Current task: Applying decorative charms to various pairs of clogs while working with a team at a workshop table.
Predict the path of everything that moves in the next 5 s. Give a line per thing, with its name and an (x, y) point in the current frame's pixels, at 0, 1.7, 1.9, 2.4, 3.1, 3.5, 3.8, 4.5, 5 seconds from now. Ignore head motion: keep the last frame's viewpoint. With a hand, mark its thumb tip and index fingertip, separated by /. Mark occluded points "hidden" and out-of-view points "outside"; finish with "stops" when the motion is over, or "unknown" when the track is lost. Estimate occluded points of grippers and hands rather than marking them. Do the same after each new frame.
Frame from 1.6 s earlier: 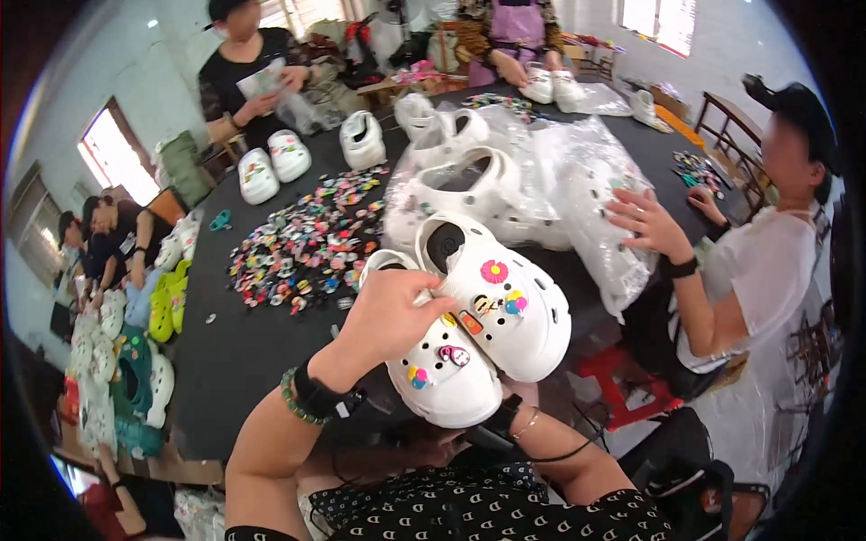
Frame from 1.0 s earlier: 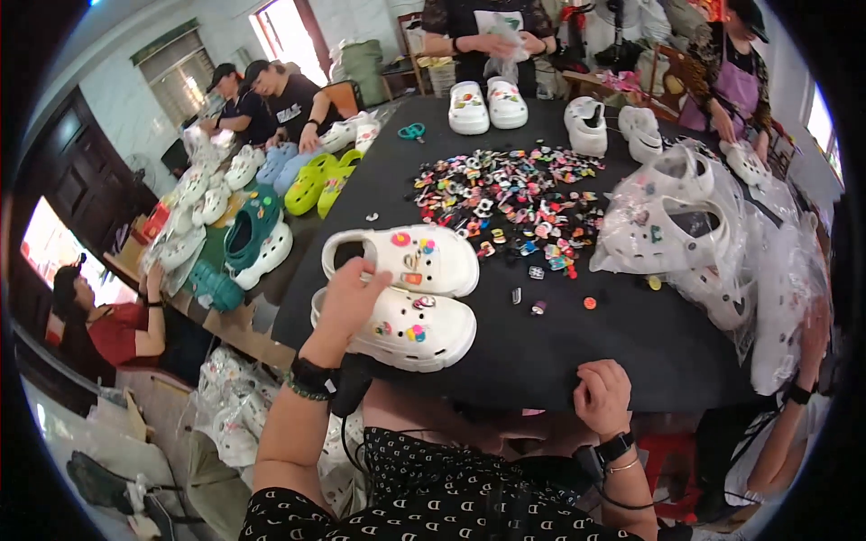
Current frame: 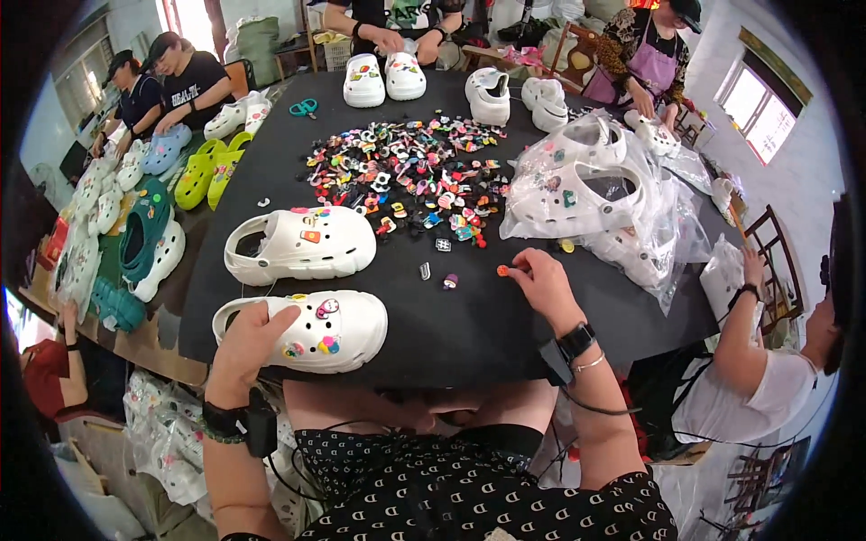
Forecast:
white clog with cartoon and balloon charms: (304, 330) (312, 313) (309, 313) (309, 314) (308, 322) (310, 316) (318, 312) stops
left hand: (292, 313)/(298, 315) (325, 297)/(330, 290) (329, 303)/(332, 292) (329, 306)/(332, 291) (332, 323)/(335, 304) (329, 306)/(329, 296) (311, 288)/(295, 295) (303, 222)/(280, 238) (303, 249)/(287, 267)
right hand: (511, 270)/(518, 262) (340, 322)/(344, 305) (344, 320)/(343, 304) (348, 308)/(334, 290) (352, 312)/(326, 280) (345, 303)/(326, 273) (372, 306)/(361, 276) (501, 259)/(523, 255) (465, 234)/(466, 226)

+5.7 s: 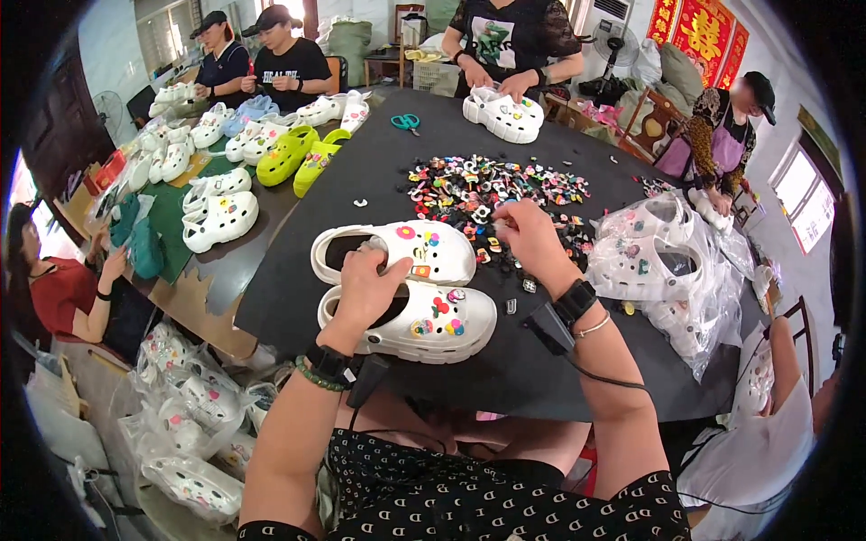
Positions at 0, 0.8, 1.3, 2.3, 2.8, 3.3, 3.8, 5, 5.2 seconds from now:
small white and black charm: (499, 223) (438, 262) (434, 256) hidden hidden hidden hidden (439, 250) (436, 253)
right hand: (501, 233)/(500, 221) (445, 275)/(442, 267) (441, 271)/(441, 262) (438, 273)/(442, 224) (432, 268)/(443, 225) (436, 269)/(442, 225) (431, 267)/(445, 226) (443, 253)/(441, 245) (438, 259)/(438, 252)

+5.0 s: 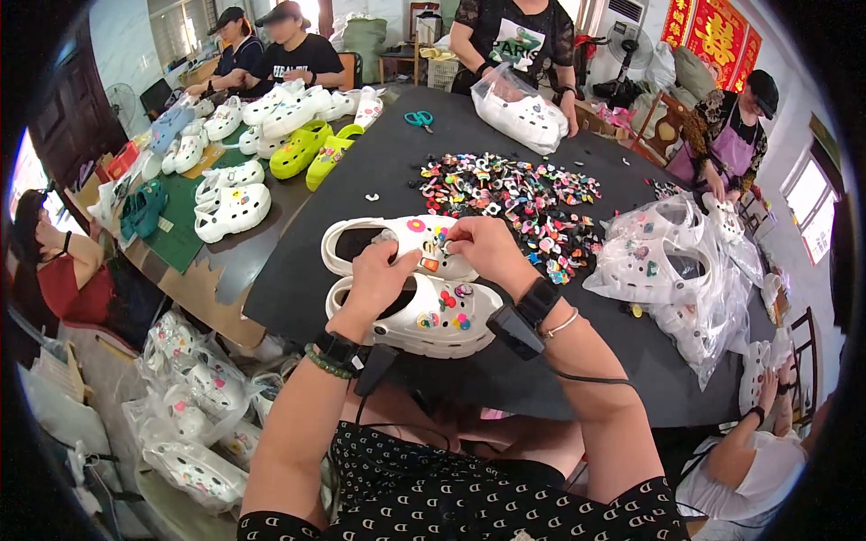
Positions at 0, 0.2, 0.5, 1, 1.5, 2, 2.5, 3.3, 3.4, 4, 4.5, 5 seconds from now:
white clog with pink flower charm: (403, 243) (405, 243) (405, 244) (406, 247) (406, 247) (410, 245) (407, 243) (225, 154) (203, 163) (227, 197) hidden hidden
white clog with cartoon and balloon charms: (415, 316) (415, 316) (415, 316) (415, 316) (415, 316) (415, 316) (414, 312) (243, 164) (225, 176) (260, 208) stops
clear plastic bag: hidden hidden hidden hidden hidden hidden hidden hidden hidden hidden (196, 460) (112, 365)
left hand: (419, 254)/(396, 267) (419, 256)/(395, 269) (418, 257)/(394, 270) (419, 257)/(393, 271) (419, 260)/(394, 271) (408, 253)/(396, 259) (372, 284)/(366, 253) (213, 184)/(200, 187) (210, 185)/(199, 190) (226, 281)/(219, 278) (153, 418)/(143, 417) (70, 344)/(74, 349)
right hand: (452, 248)/(451, 240) (447, 254)/(448, 247) (449, 249)/(458, 202) (445, 253)/(449, 219) (446, 259)/(451, 223) (452, 249)/(465, 218) (511, 332)/(511, 318) (518, 344)/(512, 337) (519, 345)/(513, 337) (523, 336)/(518, 331) (519, 335)/(514, 328) (506, 342)/(504, 330)

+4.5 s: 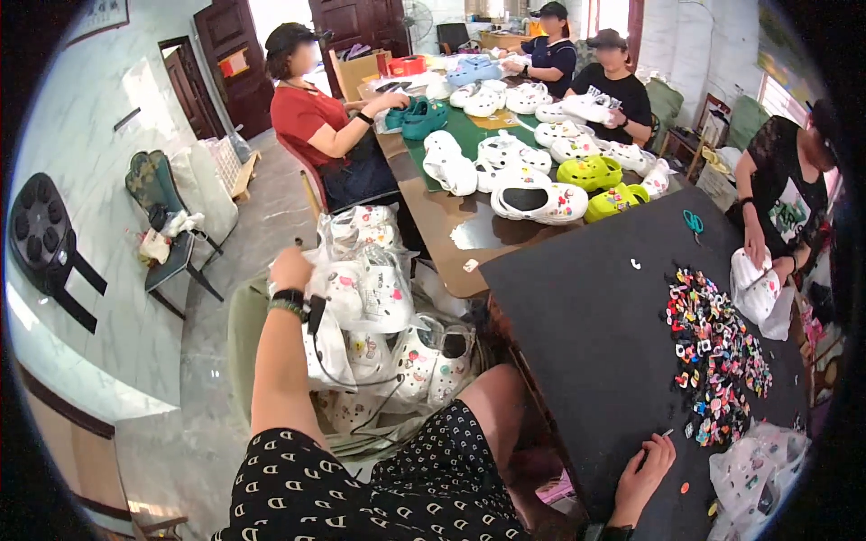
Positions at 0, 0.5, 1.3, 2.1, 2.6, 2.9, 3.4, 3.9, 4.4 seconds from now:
white clog with green and red charms: hidden hidden (624, 355) (604, 345) (588, 344) (585, 380) (566, 441) (559, 460) (576, 450)
white clog with pink charms: hidden hidden (689, 369) (672, 346) (658, 348) (657, 371) (651, 407) (654, 415) (667, 415)
clear plastic bag: (322, 318) (341, 202) (644, 376) (632, 356) (619, 358) (617, 385) (598, 418) (592, 420) (571, 384)
left hand: (321, 262)/(312, 253) (315, 156)/(315, 161) (595, 444)/(607, 450) (593, 465)/(625, 461) (580, 372)/(610, 359) (562, 302)/(557, 275) (570, 311)/(562, 317) (568, 306)/(579, 300) (533, 271)/(524, 271)
right hand: (648, 461)/(651, 453) (638, 458)/(646, 448) (646, 459)/(655, 451) (629, 375)/(659, 359) (618, 374)/(642, 368) (623, 415)/(641, 411) (621, 480)/(637, 473) (616, 498)/(634, 487) (626, 496)/(642, 488)

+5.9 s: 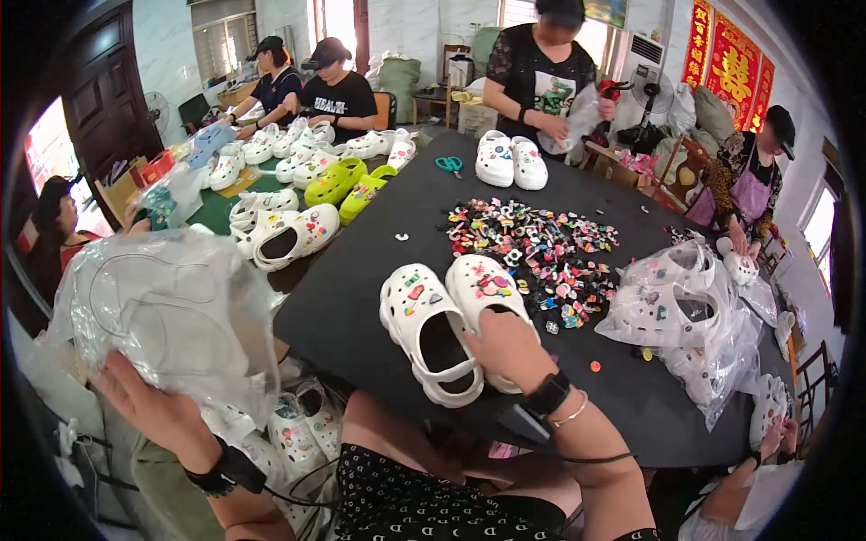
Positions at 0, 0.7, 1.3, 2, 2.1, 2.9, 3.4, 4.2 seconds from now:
white clog with green and red charms: (429, 331) (441, 333) (441, 333) (441, 333) (441, 333) (406, 326) (409, 322) (414, 321)
clear plastic bag: (169, 318) (315, 389) (394, 345) (379, 392) (380, 393) (449, 343) (436, 342) (446, 339)
left hand: (108, 356)/(103, 342) (279, 393)/(273, 364) (351, 396)/(381, 374) (374, 416)/(385, 384) (377, 416)/(386, 384) (413, 376)/(396, 334) (456, 387)/(436, 340) (465, 404)/(433, 346)
right hand: (469, 334)/(488, 332) (378, 444)/(352, 397) (390, 440)/(363, 403) (421, 468)/(421, 402) (420, 467)/(420, 400) (478, 348)/(465, 325) (442, 318)/(438, 301) (459, 344)/(434, 306)

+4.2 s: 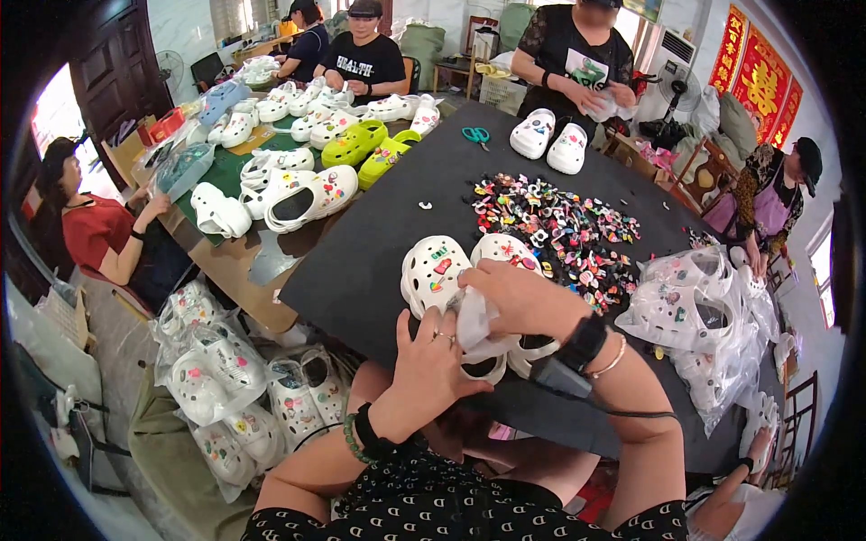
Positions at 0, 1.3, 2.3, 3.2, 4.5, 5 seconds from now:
white clog with green and red charms: (444, 298) (442, 302) (402, 275) stops
white clog with pink charms: (514, 287) (510, 317) (465, 335) (456, 333) (459, 333) (466, 334)
clear plastic bag: (472, 318) (445, 302) (372, 265) stops
left hand: (487, 388)/(460, 325) (433, 371)/(434, 336) (458, 332)/(465, 331) (479, 324)/(483, 324) (483, 319)/(484, 323) (480, 315)/(489, 321)
right hand: (488, 325)/(465, 283) (510, 389)/(530, 354) (494, 345)/(504, 303) (493, 324)/(497, 311) (498, 295)/(499, 296) (544, 300)/(547, 299)

